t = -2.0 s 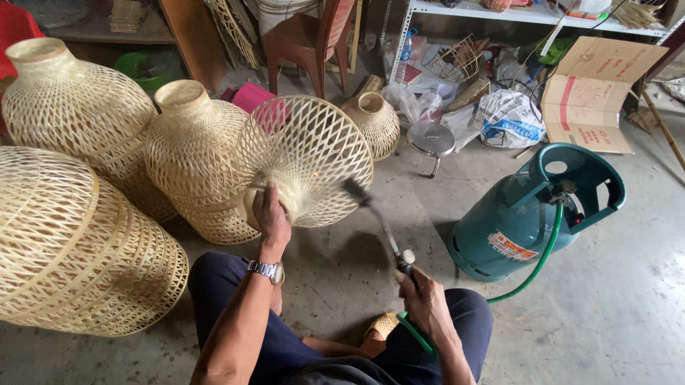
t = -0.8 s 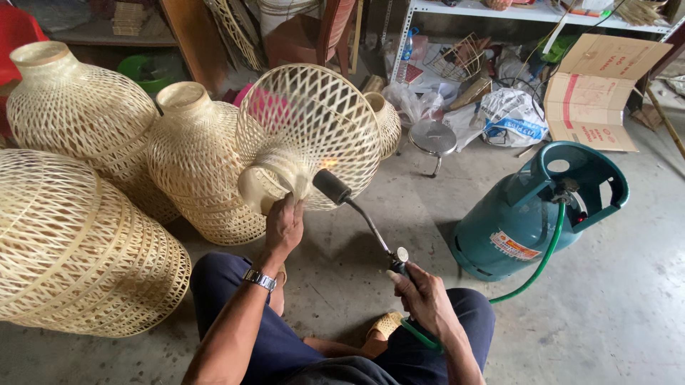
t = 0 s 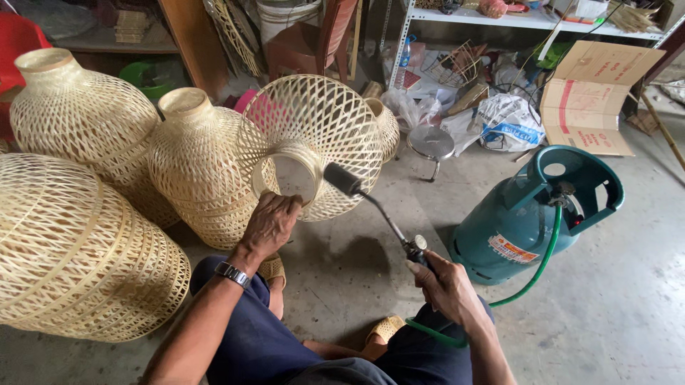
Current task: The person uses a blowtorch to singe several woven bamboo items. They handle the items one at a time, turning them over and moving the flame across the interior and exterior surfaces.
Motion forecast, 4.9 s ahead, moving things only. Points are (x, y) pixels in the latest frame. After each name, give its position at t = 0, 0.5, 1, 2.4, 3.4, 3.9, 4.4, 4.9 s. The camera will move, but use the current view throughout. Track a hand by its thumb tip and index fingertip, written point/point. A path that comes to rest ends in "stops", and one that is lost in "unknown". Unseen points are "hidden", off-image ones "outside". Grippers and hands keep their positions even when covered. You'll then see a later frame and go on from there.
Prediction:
flared woven bamboo lampshade: (310, 150) (312, 162) (317, 170) (316, 175) (314, 183) (330, 208) (340, 204) (328, 193)
gas blowtorch with green hose: (393, 227) (416, 197) (429, 163) (408, 181) (466, 187) (437, 175) (420, 177) (433, 179)
left hand: (292, 210)/(295, 198) (287, 213)/(291, 204) (288, 227)/(292, 218) (289, 216)/(291, 214) (239, 180)/(242, 199) (249, 202)/(256, 199) (266, 216)/(277, 216) (254, 211)/(265, 204)
right hand: (414, 263)/(417, 269) (444, 233)/(442, 222) (452, 189)/(453, 193) (444, 208)/(444, 199) (503, 231)/(505, 243) (462, 211)/(464, 219) (440, 222)/(445, 213) (448, 221)/(457, 220)

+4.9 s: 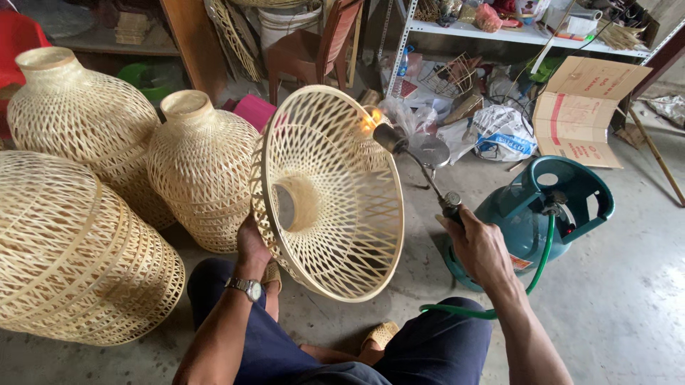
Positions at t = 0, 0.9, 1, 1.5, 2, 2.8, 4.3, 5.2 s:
flared woven bamboo lampshade: (326, 195) (313, 165) (314, 168) (279, 153) (266, 153) (276, 166) (376, 245) (354, 190)
gas blowtorch with green hose: (430, 182) (395, 197) (388, 200) (407, 239) (411, 224) (398, 213) (462, 169) (366, 205)
left hand: (253, 211)/(264, 204) (231, 179)/(240, 164) (232, 179)/(239, 164) (185, 164)/(197, 148) (184, 179)/(187, 160) (191, 187)/(205, 176) (291, 242)/(301, 237) (274, 214)/(266, 197)
right hand: (444, 222)/(454, 222) (419, 230)/(427, 229) (414, 230)/(422, 226) (445, 261)/(448, 257) (442, 249)/(448, 254) (427, 241)/(429, 240) (460, 220)/(475, 217) (379, 241)/(382, 234)

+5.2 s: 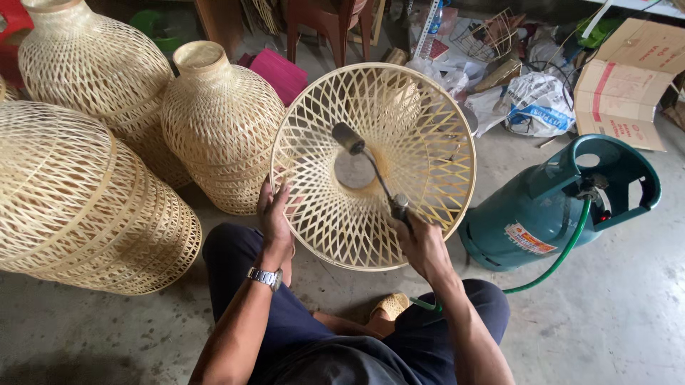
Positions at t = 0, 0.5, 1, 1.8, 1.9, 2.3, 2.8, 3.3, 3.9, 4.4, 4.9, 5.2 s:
flared woven bamboo lampshade: (371, 167) (364, 131) (363, 120) (324, 71) (319, 70) (330, 81) (338, 85) (322, 86) (337, 118) (359, 150) (369, 161) (361, 156)
gas blowtorch with green hose: (383, 184) (388, 170) (358, 182) (390, 208) (389, 210) (379, 186) (373, 198) (414, 202) (441, 185) (404, 178) (403, 182) (409, 186)
left hand: (284, 188)/(276, 169) (265, 161)/(256, 133) (260, 147)/(250, 112) (218, 123)/(194, 84) (215, 125)/(195, 88) (226, 142)/(208, 109) (236, 150)/(219, 116) (227, 151)/(207, 120) (253, 170)/(234, 143) (268, 183)/(256, 157) (278, 186)/(272, 160) (274, 186)/(266, 161)
right hand: (395, 224)/(398, 216) (399, 217)/(399, 218) (388, 222)/(391, 240) (408, 253)/(412, 242) (412, 255)/(416, 245) (392, 231)/(397, 226) (385, 243)/(391, 230) (423, 254)/(427, 245) (438, 234)/(442, 229) (412, 222)/(421, 209) (407, 229)/(413, 219) (413, 232)/(418, 224)

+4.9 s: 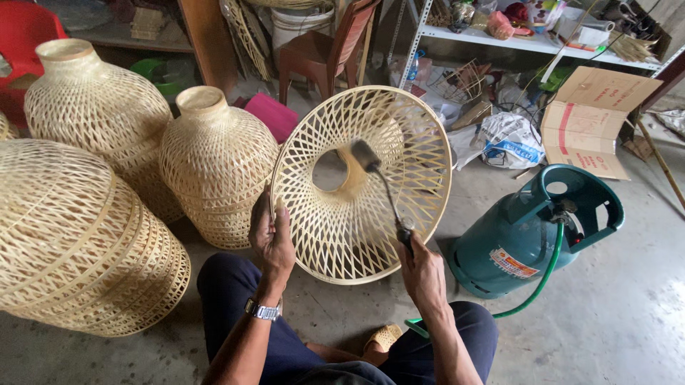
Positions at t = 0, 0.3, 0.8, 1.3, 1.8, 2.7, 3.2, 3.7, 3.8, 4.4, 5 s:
flared woven bamboo lampshade: (361, 184) (354, 180) (358, 179) (353, 175) (359, 179) (346, 171) (350, 155) (327, 153) (331, 162) (354, 159) (362, 173)
gas blowtorch with green hose: (392, 203) (398, 207) (375, 195) (380, 210) (384, 200) (421, 179) (359, 232) (441, 198) (441, 183) (359, 223) (389, 171)
left hand: (279, 208)/(273, 186) (276, 208)/(269, 186) (279, 209)/(270, 187) (274, 205)/(265, 184) (277, 207)/(267, 183) (253, 183)/(248, 158) (258, 172)/(251, 147) (240, 162)/(232, 136) (247, 164)/(242, 140) (264, 171)/(259, 145) (274, 179)/(270, 153)
right hand: (398, 246)/(403, 237) (404, 250)/(408, 242) (389, 239)/(395, 229) (395, 248)/(402, 235) (394, 244)/(395, 240) (425, 230)/(427, 226) (391, 266)/(391, 263) (444, 245)/(445, 243) (444, 234)/(445, 226) (389, 259)/(387, 251) (408, 219)/(411, 213)

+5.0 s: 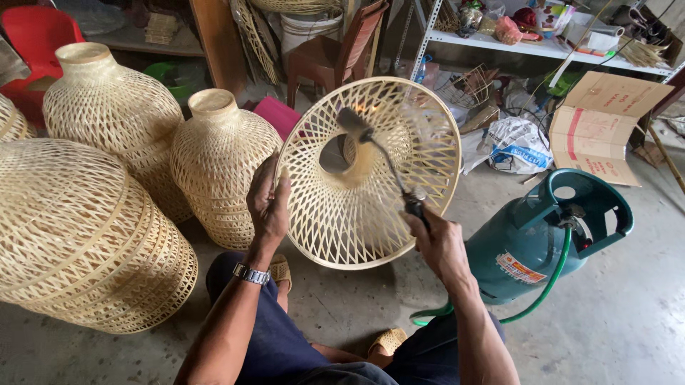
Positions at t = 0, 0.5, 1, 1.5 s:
flared woven bamboo lampshade: (367, 172) (362, 163) (343, 154) (341, 176)
gas blowtorch with green hose: (394, 171) (410, 178) (362, 242) (404, 186)
left hand: (282, 176)/(278, 152) (280, 177)/(273, 154) (261, 166)/(255, 142) (271, 180)/(271, 160)
right hand: (412, 218)/(415, 213) (417, 229)/(417, 226) (392, 278)/(389, 275) (414, 237)/(418, 233)

